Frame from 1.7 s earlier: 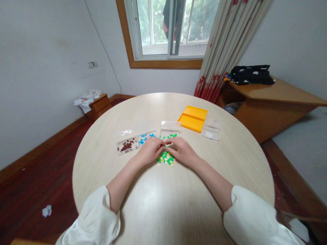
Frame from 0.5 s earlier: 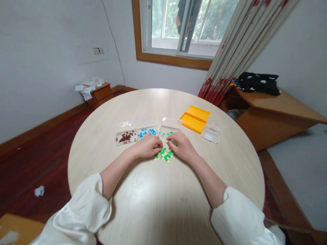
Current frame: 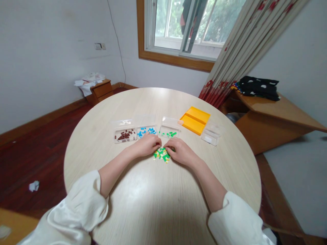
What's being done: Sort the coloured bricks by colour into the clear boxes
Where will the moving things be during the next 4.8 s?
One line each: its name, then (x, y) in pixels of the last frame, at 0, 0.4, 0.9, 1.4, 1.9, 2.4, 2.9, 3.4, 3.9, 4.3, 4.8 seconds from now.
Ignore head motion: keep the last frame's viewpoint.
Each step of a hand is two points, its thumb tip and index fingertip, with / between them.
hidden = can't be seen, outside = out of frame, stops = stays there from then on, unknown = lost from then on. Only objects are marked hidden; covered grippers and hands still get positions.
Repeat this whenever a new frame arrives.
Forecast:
small green brick: hidden hidden hidden (162, 137) (164, 136) (164, 136) (173, 133) hidden hidden hidden hidden
left hand: (159, 145)/(161, 148) (160, 147)/(162, 149) (160, 148)/(161, 150) (160, 138)/(162, 139) (163, 137)/(164, 137) (162, 136)/(165, 135) (161, 134)/(165, 133) (160, 145)/(163, 147) (160, 151)/(162, 153) stops
right hand: (167, 148)/(163, 151) (165, 147)/(163, 149) (176, 132)/(174, 132) (164, 141)/(160, 136) (165, 139)/(162, 138) (166, 139)/(163, 137) (173, 134)/(171, 132) (177, 141)/(173, 141) (178, 148)/(174, 147) stops

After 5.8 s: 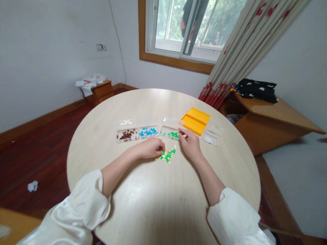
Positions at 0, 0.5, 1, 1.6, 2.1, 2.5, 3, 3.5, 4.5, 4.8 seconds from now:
small green brick: hidden hidden (173, 152) (173, 152) (172, 152) (172, 151) (173, 144) (175, 135) hidden hidden
left hand: (161, 153)/(163, 154) (157, 137)/(158, 140) stops
right hand: (180, 134)/(177, 129) (173, 143)/(168, 144) (177, 149)/(171, 150) (178, 153)/(173, 153) (175, 152)/(171, 154) (175, 150)/(172, 151) (175, 144)/(173, 145) (177, 136)/(173, 135) (176, 149)/(171, 150) (176, 149)/(171, 152)

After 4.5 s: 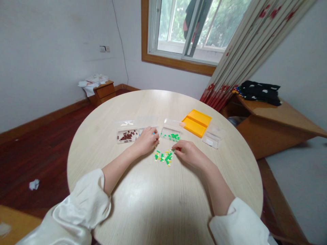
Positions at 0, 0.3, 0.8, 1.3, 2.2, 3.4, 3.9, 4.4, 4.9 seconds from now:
left hand: (158, 140)/(157, 141) (158, 140)/(157, 141) (159, 140)/(158, 141) (163, 139)/(164, 140) (163, 140)/(164, 142) (157, 150)/(159, 153) stops
right hand: (176, 151)/(171, 151) (176, 151)/(172, 154) (178, 139)/(175, 140) (175, 139)/(170, 135) (178, 136)/(175, 136) (174, 154)/(167, 156) (172, 153)/(167, 155) (171, 154)/(166, 156) (170, 155)/(166, 158)

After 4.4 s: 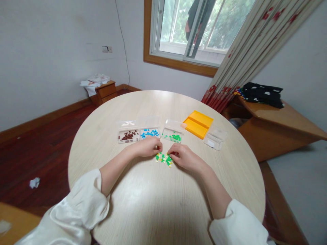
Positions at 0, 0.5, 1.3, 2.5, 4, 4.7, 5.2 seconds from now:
small green brick: hidden hidden hidden hidden (160, 158) (165, 149) (181, 133)
left hand: (158, 151)/(160, 154) (158, 151)/(160, 154) (158, 151)/(160, 154) (165, 142)/(165, 144) (156, 145)/(159, 146) (157, 135)/(159, 137) (157, 139)/(161, 141)
right hand: (172, 155)/(166, 157) (171, 156)/(167, 158) (179, 137)/(179, 137) (171, 140)/(169, 140) (162, 159)/(158, 160) (166, 150)/(163, 150) (181, 134)/(179, 128)

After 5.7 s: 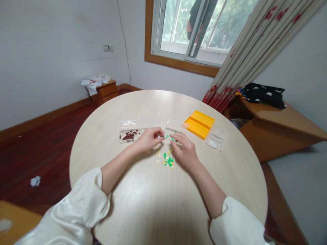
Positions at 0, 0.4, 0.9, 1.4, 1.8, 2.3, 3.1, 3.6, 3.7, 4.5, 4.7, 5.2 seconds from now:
left hand: (163, 139)/(164, 139) (167, 142)/(167, 142) (154, 130)/(158, 133) (158, 140)/(164, 143) (162, 155)/(166, 157) (162, 155)/(166, 157) (161, 155)/(164, 157) (160, 154)/(164, 155) (160, 154)/(164, 155) (162, 151)/(164, 153) (163, 149)/(165, 150) (162, 149)/(165, 150)
right hand: (172, 142)/(168, 137) (168, 143)/(165, 142) (183, 136)/(182, 136) (176, 144)/(174, 143) (175, 157)/(172, 159) (177, 163)/(171, 162) (183, 136)/(182, 137) (176, 142)/(173, 142) (174, 151)/(171, 153) (175, 157)/(174, 160) (175, 151)/(175, 153) (173, 149)/(172, 149)

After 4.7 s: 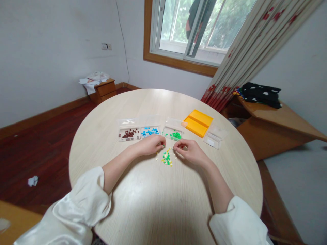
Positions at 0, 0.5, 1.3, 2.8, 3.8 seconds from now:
right hand: (174, 149)/(174, 151) (172, 147)/(171, 147) (172, 144)/(172, 143) (168, 143)/(165, 142) (170, 155)/(168, 157)

